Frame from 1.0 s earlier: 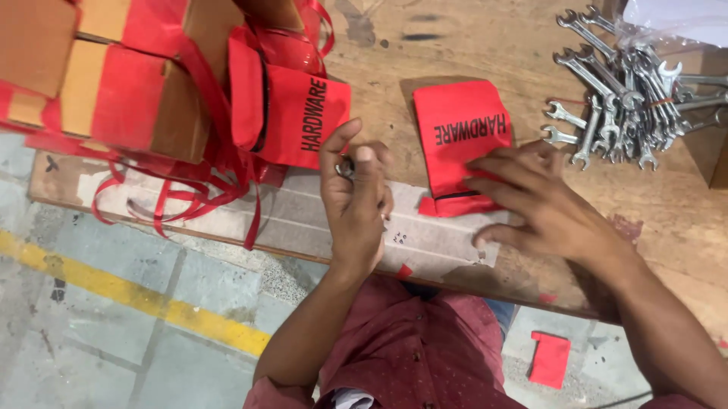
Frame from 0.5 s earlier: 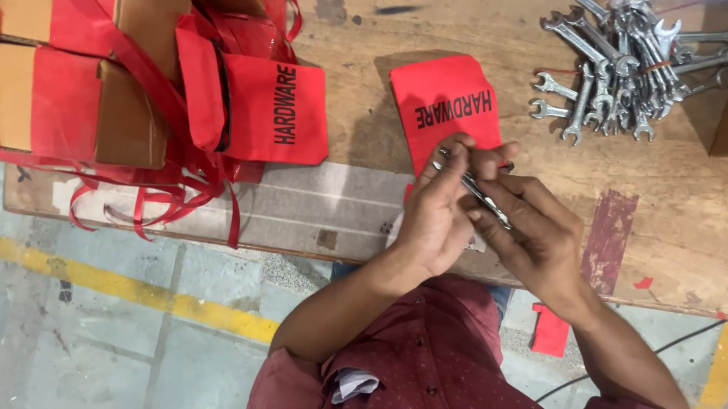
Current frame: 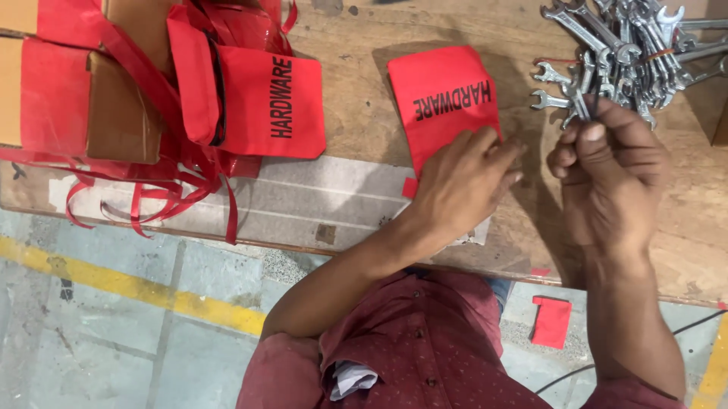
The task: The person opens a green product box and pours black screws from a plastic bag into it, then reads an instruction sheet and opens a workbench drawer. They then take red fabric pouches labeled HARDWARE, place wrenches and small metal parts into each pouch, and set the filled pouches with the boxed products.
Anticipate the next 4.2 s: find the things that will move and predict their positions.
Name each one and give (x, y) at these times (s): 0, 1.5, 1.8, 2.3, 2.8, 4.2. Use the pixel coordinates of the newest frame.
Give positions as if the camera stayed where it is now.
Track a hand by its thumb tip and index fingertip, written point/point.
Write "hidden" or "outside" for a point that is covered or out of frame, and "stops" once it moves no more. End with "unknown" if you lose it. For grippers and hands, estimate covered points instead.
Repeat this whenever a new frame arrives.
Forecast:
red HARDWARE pouch: (445, 114) (463, 117) (446, 127) (466, 151) (464, 133) (467, 123)
steel wrench with small metal part: (582, 110) hidden hidden (529, 126) (577, 146) hidden
left hand: (516, 170)/(518, 142) (497, 180)/(524, 166) (495, 187)/(518, 175) (454, 225)/(456, 214) (485, 186)/(477, 169) (495, 175)/(487, 165)
right hand: (599, 131)/(601, 112) (518, 165)/(508, 166) (518, 164)/(506, 167) (544, 142)/(530, 154) (604, 170)/(599, 141) (510, 179)/(503, 174)

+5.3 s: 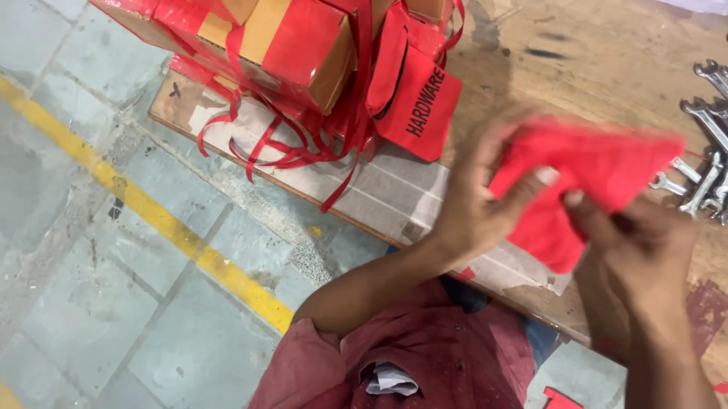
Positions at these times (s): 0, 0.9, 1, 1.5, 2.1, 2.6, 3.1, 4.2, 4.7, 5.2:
red HARDWARE pouch: (574, 182) (450, 93) stops
steel wrench with small metal part: hidden hidden hidden hidden (616, 168) (618, 174) (600, 190) (596, 166) (576, 118) (573, 151)
red HARDWARE pouch: hidden hidden hidden hidden hidden hidden hidden outside (686, 89) (702, 162)
left hand: (544, 186)/(521, 125) (596, 163)/(613, 142) (623, 158)/(652, 139) (638, 163)/(651, 142) (636, 170)/(647, 181) (639, 172)/(650, 184) (624, 166)/(654, 177) (617, 174)/(618, 185) (617, 145)/(607, 72) (622, 166)/(625, 148)
right hand: (587, 203)/(585, 191) (711, 136)/outside outside outside outside outside outside (727, 8)/outside outside/(707, 121) (727, 148)/(686, 176)

